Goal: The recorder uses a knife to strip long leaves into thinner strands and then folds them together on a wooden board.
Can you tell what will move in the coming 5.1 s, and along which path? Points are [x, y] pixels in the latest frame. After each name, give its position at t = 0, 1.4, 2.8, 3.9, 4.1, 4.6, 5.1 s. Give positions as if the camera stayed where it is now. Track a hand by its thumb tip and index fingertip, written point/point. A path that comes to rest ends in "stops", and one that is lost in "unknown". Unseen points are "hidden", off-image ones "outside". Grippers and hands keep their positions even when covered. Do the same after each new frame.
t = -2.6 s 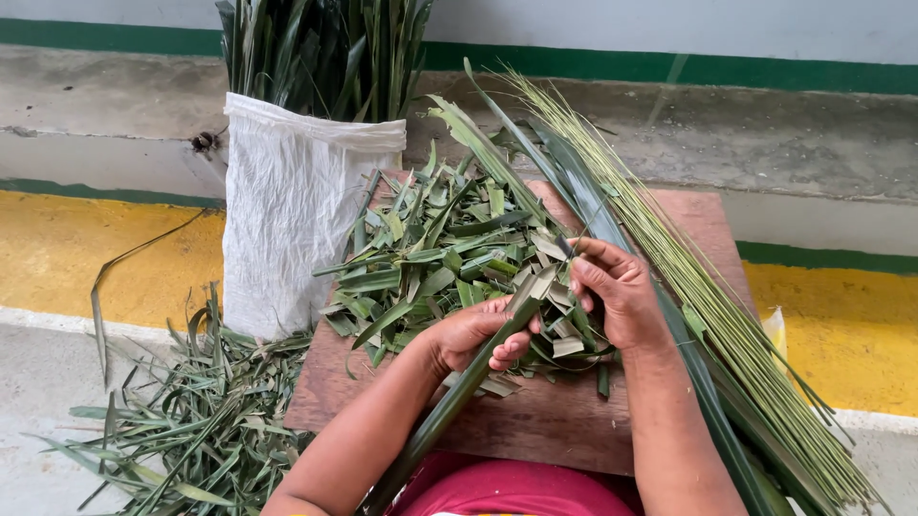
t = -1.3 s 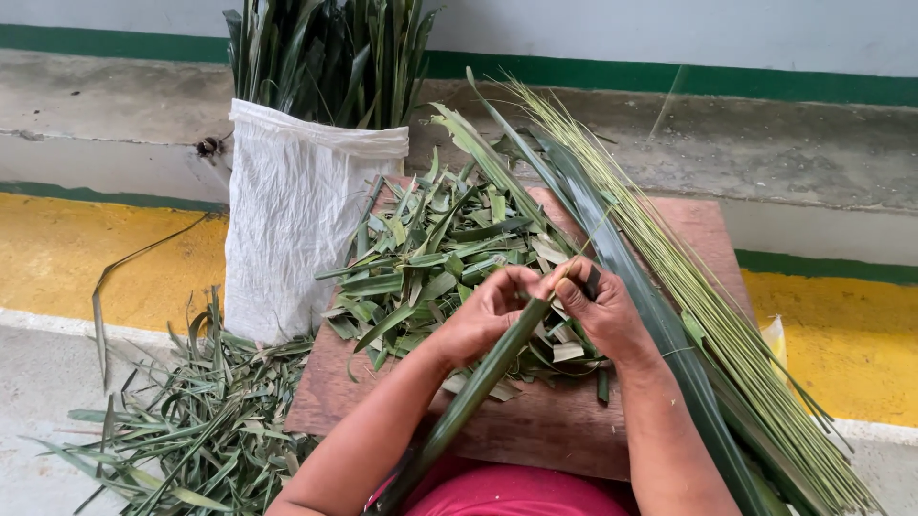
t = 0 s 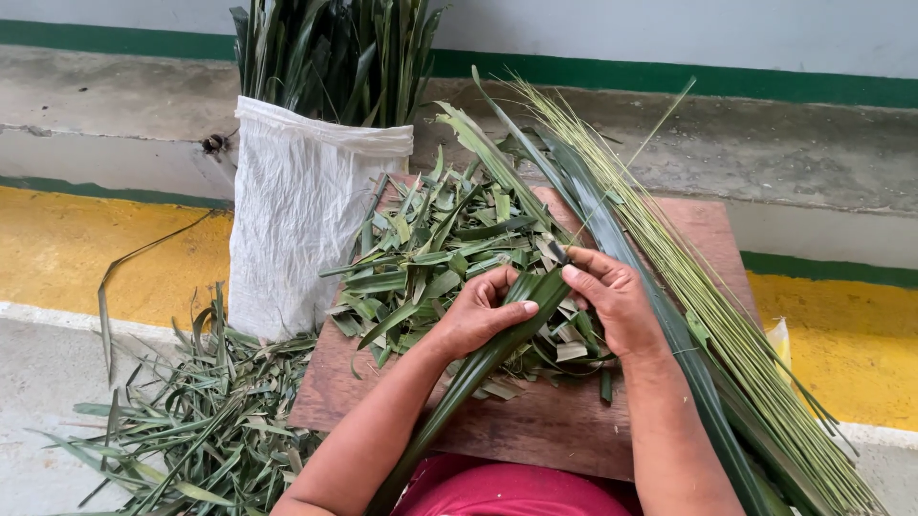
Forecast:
small dark knife: [562, 258] [567, 267] [600, 242] [550, 280] [550, 271] [535, 274] [531, 266]
left hand: [532, 307]/[525, 297] [525, 294]/[523, 298] [541, 321]/[526, 323] [516, 282]/[520, 277] [523, 292]/[526, 283] stops
right hand: [569, 274]/[560, 253] [570, 283]/[557, 254] [604, 256]/[601, 238] [543, 292]/[529, 272] [551, 282]/[541, 267] [545, 287]/[531, 267] [541, 283]/[560, 221]

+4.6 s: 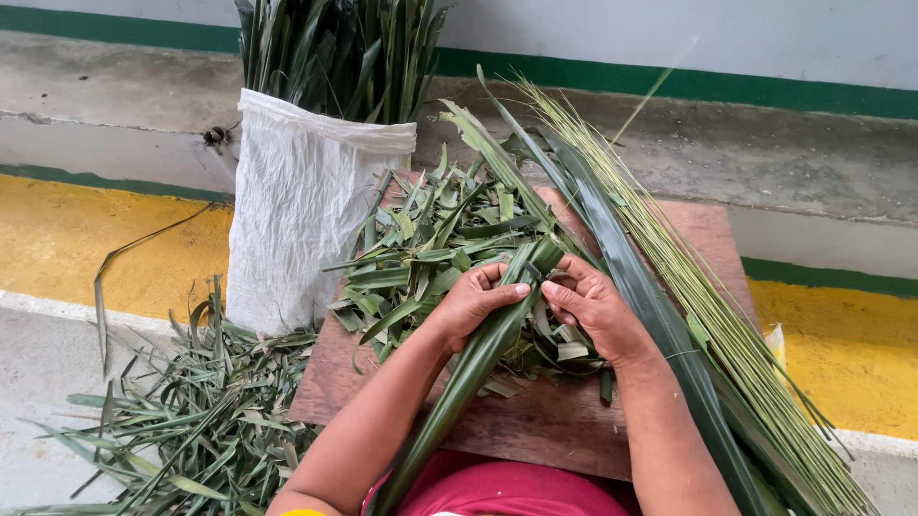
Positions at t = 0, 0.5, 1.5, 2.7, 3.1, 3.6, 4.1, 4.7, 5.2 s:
long green palm leaf: [479, 357] [481, 357] [479, 369] [476, 369] [475, 373] [471, 374] [472, 377] [494, 353] [465, 352]
small dark knife: [538, 274] [535, 265] [548, 274] [548, 264] [549, 263] [574, 250] [581, 261] [590, 275] [573, 293]
left hand: [523, 288]/[525, 281] [527, 294]/[528, 286] [532, 304]/[532, 296] [530, 299]/[532, 276] [531, 301]/[530, 286] [527, 298]/[529, 280] [521, 304]/[526, 273] [515, 290]/[531, 286] [511, 277]/[518, 260]
right hand: [548, 287]/[534, 267] [545, 283]/[564, 221] [555, 285]/[542, 267] [554, 276]/[547, 255] [554, 276]/[548, 259] [577, 265]/[571, 246] [556, 274]/[547, 250] [556, 279]/[552, 281] [570, 270]/[554, 254]

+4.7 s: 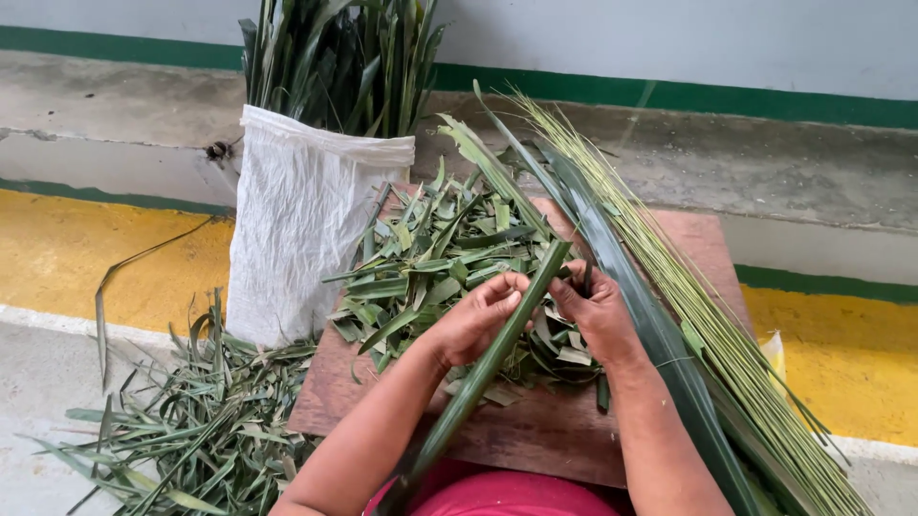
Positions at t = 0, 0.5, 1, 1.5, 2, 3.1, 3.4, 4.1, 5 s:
long green palm leaf: [492, 358] [463, 357] [465, 362] [467, 365] [471, 371] [464, 372] [467, 382] [475, 368] [477, 370]
small dark knife: [587, 280] [570, 298] [547, 274] [540, 269] [586, 249] [553, 287] [544, 298] [556, 282] [548, 275]
left hand: [512, 295]/[528, 292] [508, 282]/[515, 266] [517, 285]/[515, 269] [519, 293]/[525, 288] [520, 300]/[534, 304] [513, 300]/[527, 313] [521, 305]/[541, 318] [521, 294]/[522, 274] [524, 299]/[526, 282]
right hand: [552, 284]/[549, 285] [566, 274]/[551, 259] [553, 281]/[535, 257] [551, 286]/[537, 263] [587, 258]/[598, 219] [561, 291]/[546, 247] [555, 306]/[548, 273] [559, 282]/[541, 266] [547, 283]/[559, 233]

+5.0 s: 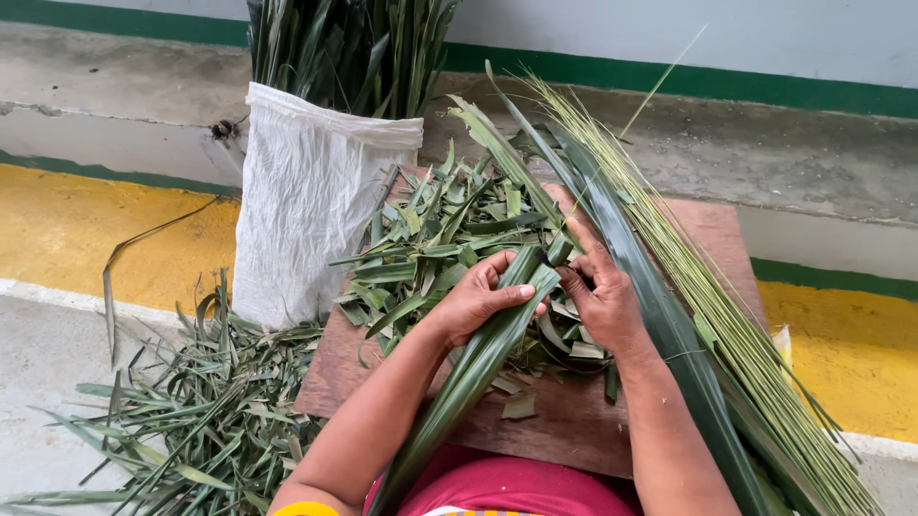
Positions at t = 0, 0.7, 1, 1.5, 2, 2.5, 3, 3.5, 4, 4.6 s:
small dark knife: [556, 265] [549, 259] [550, 262] [561, 256] [603, 240] [583, 250] [594, 252] [604, 254] [610, 254] [565, 294]
left hand: [532, 289]/[534, 271] [536, 296]/[532, 276] [541, 302]/[537, 282] [536, 295]/[535, 282] [542, 314]/[551, 299] [537, 313]/[548, 299] [530, 292]/[533, 282] [523, 275]/[528, 251] [534, 295]/[541, 279] [523, 281]/[511, 265]
right hand: [555, 274]/[569, 222] [558, 274]/[546, 250] [561, 274]/[548, 255] [573, 270]/[561, 242] [607, 248]/[598, 231] [587, 259]/[579, 243] [551, 282]/[548, 266] [573, 264]/[572, 266] [578, 255]/[574, 251] [558, 276]/[538, 256]

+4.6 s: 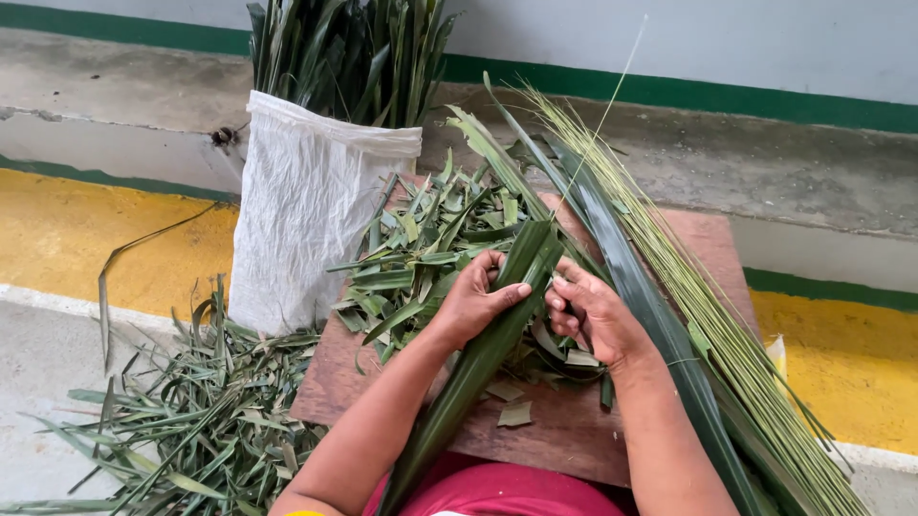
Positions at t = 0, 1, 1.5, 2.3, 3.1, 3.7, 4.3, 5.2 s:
long green palm leaf: [482, 354] [478, 358] [479, 369] [471, 366] [487, 370] [478, 360] [466, 367] [468, 370]
small dark knife: [565, 298] [587, 263] [598, 245] [563, 281] [575, 264] [542, 278] [531, 269] [540, 276]
left hand: [524, 285]/[512, 270] [522, 296]/[532, 272] [531, 307]/[542, 286] [526, 297]/[527, 267] [527, 305]/[547, 285] [532, 304]/[527, 283] [522, 303]/[522, 303] [520, 278]/[530, 284]
right hand: [559, 280]/[539, 261] [555, 279]/[561, 236] [591, 258]/[591, 233] [563, 273]/[546, 255] [582, 261]/[573, 240] [549, 288]/[531, 274] [539, 289]/[532, 261] [547, 290]/[525, 261]

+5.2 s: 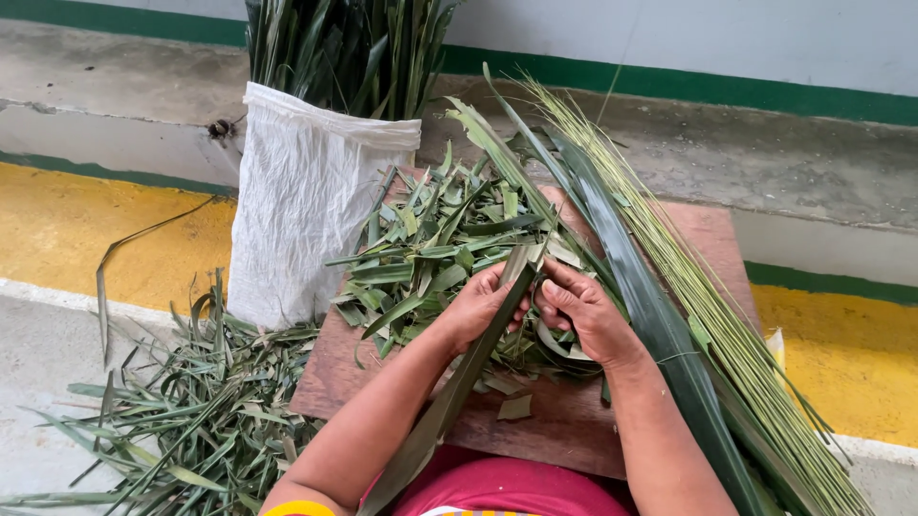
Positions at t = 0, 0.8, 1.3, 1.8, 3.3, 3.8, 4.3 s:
small dark knife: [541, 272] [536, 274] [556, 275] [560, 286] hidden [573, 250] [577, 255]
left hand: [520, 274]/[531, 281] [522, 276]/[529, 289] [534, 285]/[538, 273] [538, 304]/[539, 290] [521, 289]/[523, 312] [523, 311]/[521, 334] [527, 316]/[522, 335]
right hand: [548, 287]/[526, 257] [552, 287]/[527, 263] [568, 281]/[537, 282] [572, 293]/[541, 266] [546, 303]/[524, 274] [577, 273]/[573, 240] [580, 277]/[569, 249]

